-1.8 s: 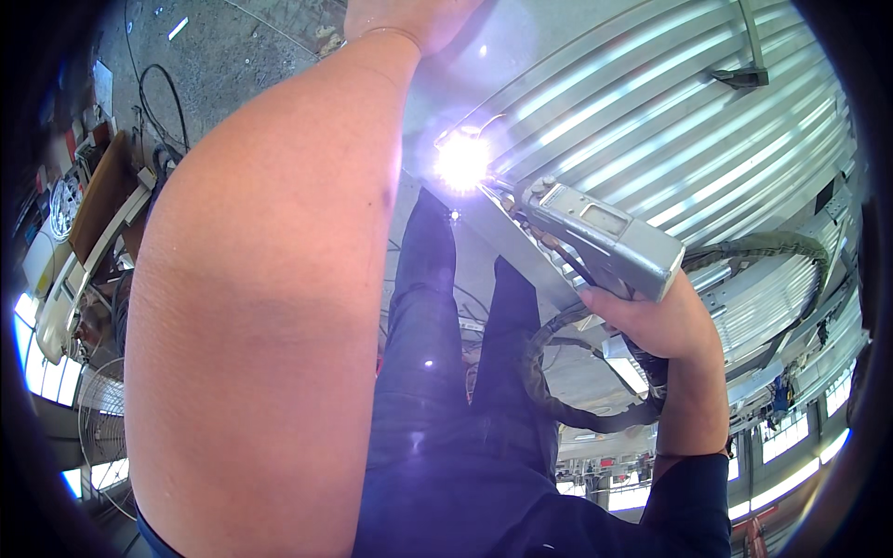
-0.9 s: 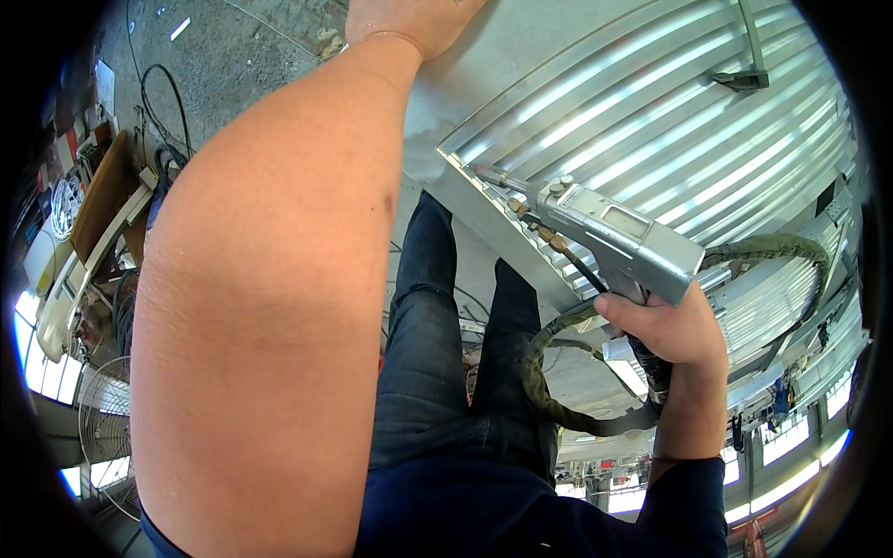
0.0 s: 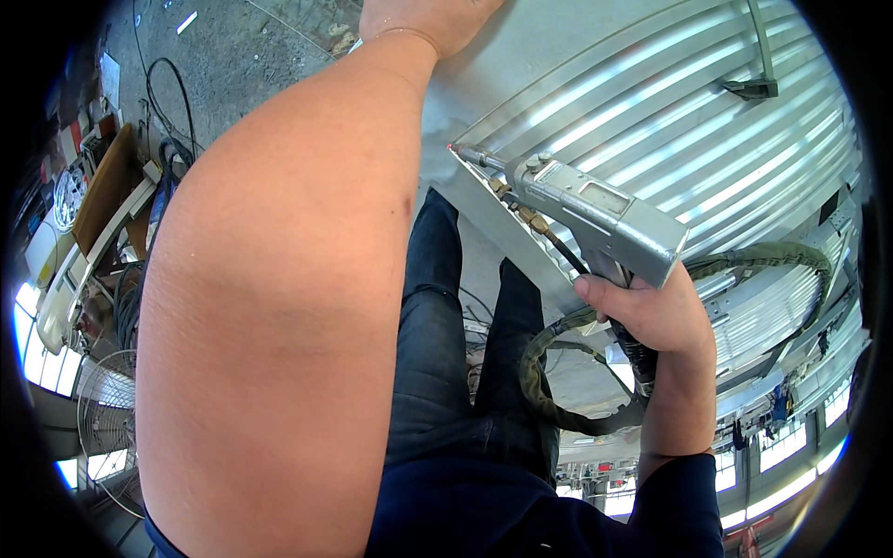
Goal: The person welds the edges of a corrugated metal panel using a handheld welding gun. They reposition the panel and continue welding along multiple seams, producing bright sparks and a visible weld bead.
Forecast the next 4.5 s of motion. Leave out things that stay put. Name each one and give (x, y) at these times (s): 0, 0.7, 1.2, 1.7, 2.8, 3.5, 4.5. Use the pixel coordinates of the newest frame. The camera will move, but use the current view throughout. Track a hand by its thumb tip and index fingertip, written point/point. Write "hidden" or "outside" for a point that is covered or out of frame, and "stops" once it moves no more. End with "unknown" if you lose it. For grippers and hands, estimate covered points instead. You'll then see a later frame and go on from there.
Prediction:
silver handheld welding gun with hose: (601, 218) (601, 220) (653, 264) (685, 332) (630, 258) (626, 263) (648, 284)
right hand: (582, 287)/(583, 231) (580, 285)/(582, 229) (638, 331)/(645, 284) (675, 381)/(672, 354) (605, 325)/(609, 265) (603, 322)/(606, 263) (626, 340)/(633, 289)

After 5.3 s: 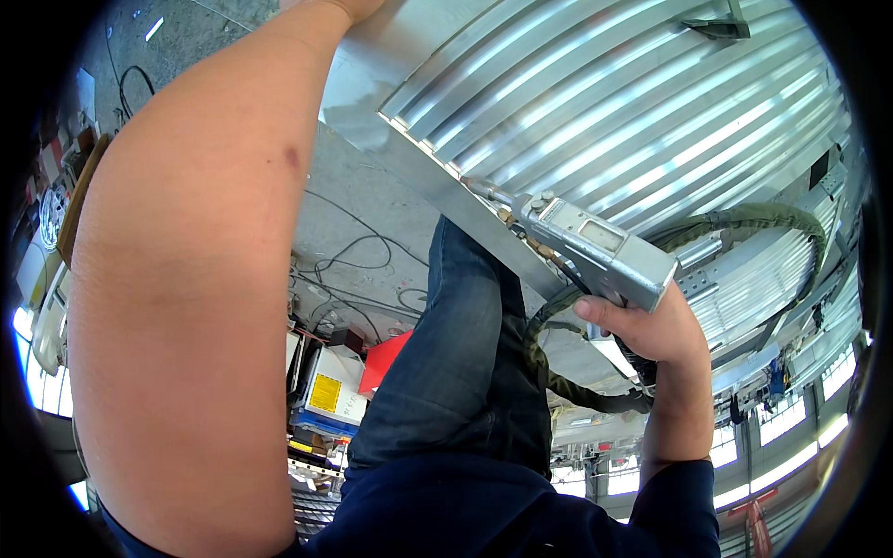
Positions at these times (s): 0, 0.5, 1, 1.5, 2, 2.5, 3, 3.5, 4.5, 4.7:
silver handheld welding gun with hose: (597, 251) (597, 246) (606, 256) (627, 265) (685, 380) (659, 295) (640, 263) (615, 245) (602, 240) (603, 240)
left hand: outside outside outside outside outside (457, 221)/(491, 206) (474, 241)/(497, 233) (477, 244)/(497, 235) (481, 245)/(501, 237) (481, 249)/(508, 238)
right hand: (578, 309)/(581, 251) (578, 308)/(580, 244) (590, 319)/(594, 265) (611, 322)/(614, 281) (673, 414)/(671, 402) (661, 344)/(649, 303) (651, 300)/(626, 280) (615, 280)/(607, 270) (597, 279)/(591, 263) (597, 278)/(597, 270)

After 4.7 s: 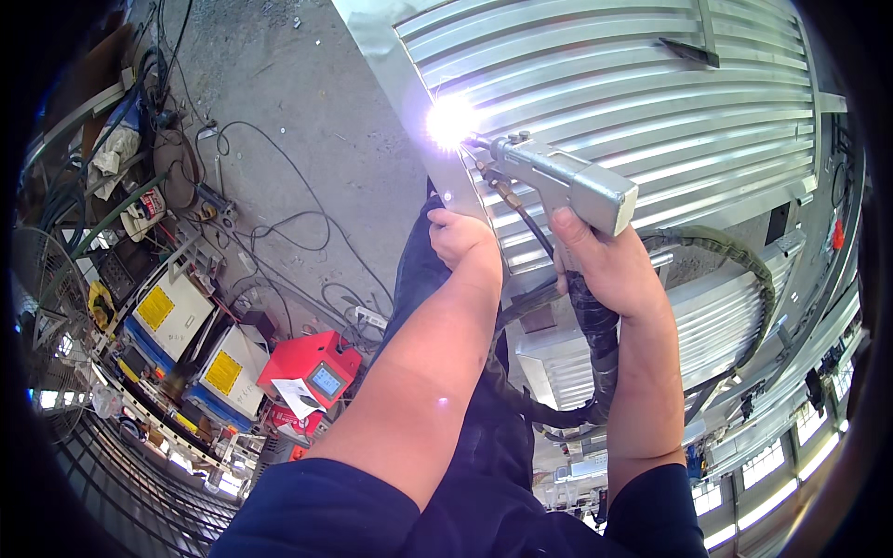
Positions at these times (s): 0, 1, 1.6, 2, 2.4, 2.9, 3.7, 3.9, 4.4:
silver handheld welding gun with hose: (562, 179) (567, 181) (560, 181) (561, 186) (569, 200) (572, 185) (564, 184) (563, 184) (566, 194)
right hand: (553, 206)/(549, 222) (556, 210)/(553, 226) (549, 209)/(549, 229) (550, 217)/(551, 234) (560, 229)/(558, 239) (565, 214)/(558, 226) (554, 212)/(550, 224) (553, 211)/(549, 223) (557, 222)/(552, 237)

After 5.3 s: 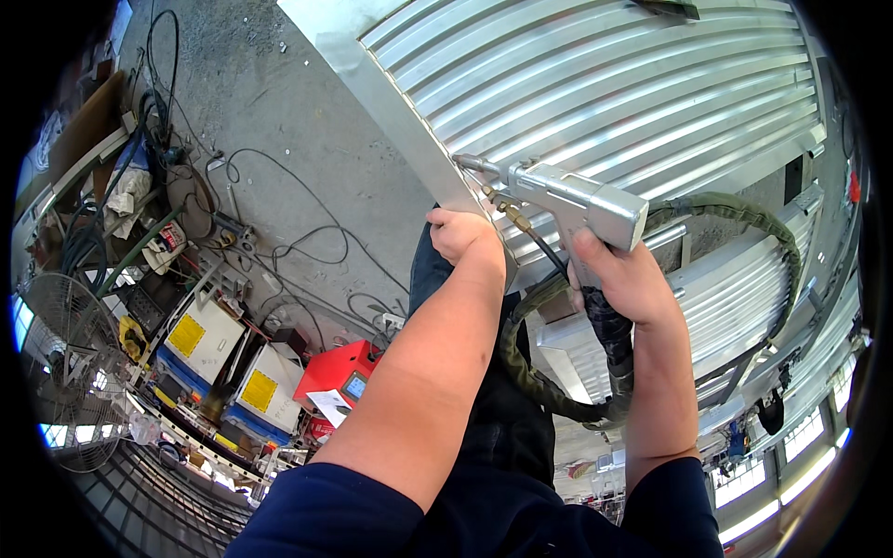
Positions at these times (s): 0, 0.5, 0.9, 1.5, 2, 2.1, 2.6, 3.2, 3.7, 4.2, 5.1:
silver handheld welding gun with hose: (576, 202) (566, 200) (563, 200) (583, 213) (568, 203) (568, 203) (563, 205) (581, 221) (585, 225) (575, 228) (596, 247)
right hand: (573, 230)/(565, 234) (559, 227)/(554, 234) (555, 228)/(549, 224) (571, 245)/(567, 239) (559, 231)/(556, 239) (558, 231)/(556, 240) (553, 234)/(549, 228) (574, 252)/(569, 242) (579, 254)/(569, 252) (564, 261)/(560, 257) (586, 279)/(580, 260)

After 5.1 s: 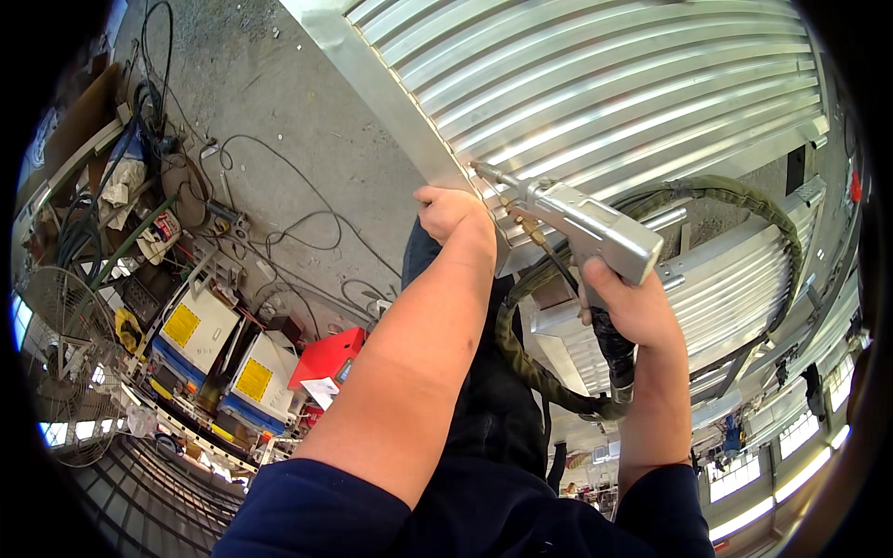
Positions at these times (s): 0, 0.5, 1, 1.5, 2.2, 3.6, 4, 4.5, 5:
silver handheld welding gun with hose: (593, 226) (668, 372) (629, 316) (601, 242) (577, 225) (587, 236) (589, 251) (582, 252) (583, 256)
left hand: (416, 196)/(439, 197) (417, 195)/(435, 200) (405, 96)/(365, 68) (551, 95)/outside stops
right hand: (582, 259)/(576, 240) (667, 397)/(657, 392) (621, 359)/(619, 331) (602, 269)/(584, 254) (574, 248)/(562, 238) (582, 265)/(573, 253) (585, 276)/(576, 266) (578, 279)/(570, 259) (579, 283)/(572, 265)

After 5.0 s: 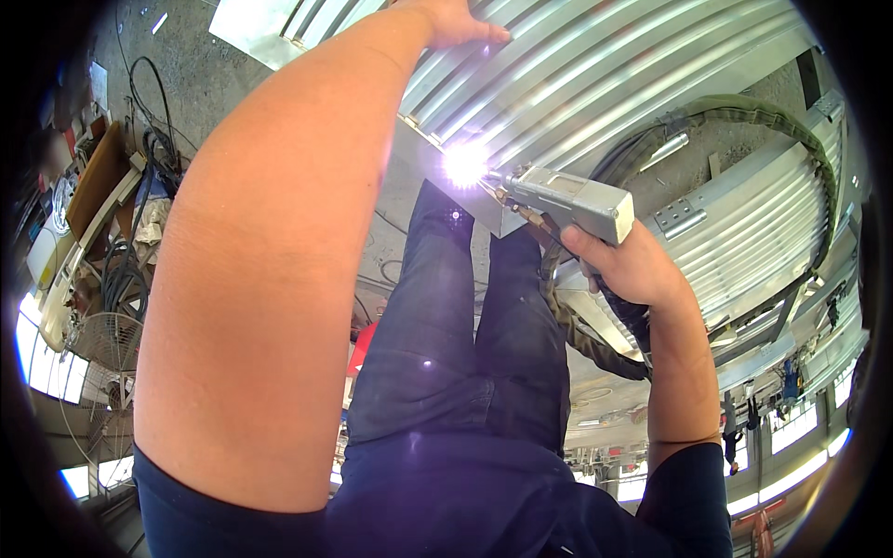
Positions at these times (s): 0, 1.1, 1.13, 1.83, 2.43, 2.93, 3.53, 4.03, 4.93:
silver handheld welding gun with hose: (567, 202) (564, 205) (563, 205) (567, 209) (590, 226) (581, 226) (580, 226) (590, 235) (580, 228)
right hand: (562, 233)/(561, 214) (557, 237)/(559, 219) (556, 238)/(559, 220) (560, 243)/(562, 220) (586, 257)/(585, 246) (574, 257)/(574, 236) (571, 259)/(573, 238) (583, 268)/(585, 247) (570, 263)/(572, 239)

